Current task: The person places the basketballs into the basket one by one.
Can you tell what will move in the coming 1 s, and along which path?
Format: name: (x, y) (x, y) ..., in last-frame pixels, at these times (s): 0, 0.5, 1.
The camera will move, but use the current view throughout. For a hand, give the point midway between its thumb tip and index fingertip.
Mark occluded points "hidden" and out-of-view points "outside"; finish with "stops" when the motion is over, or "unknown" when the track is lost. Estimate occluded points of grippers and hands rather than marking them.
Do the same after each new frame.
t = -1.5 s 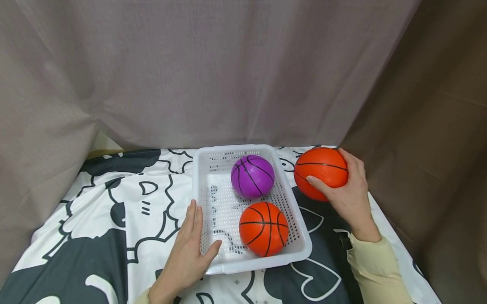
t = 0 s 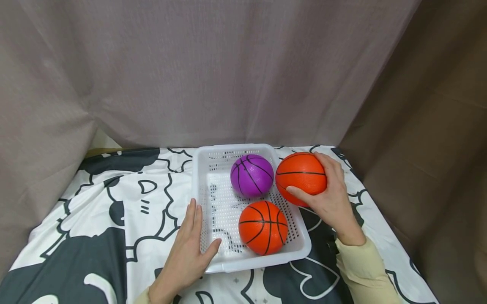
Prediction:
orange basketball: (301, 179) (295, 181) (283, 183)
right hand: (310, 170) (303, 173) (292, 175)

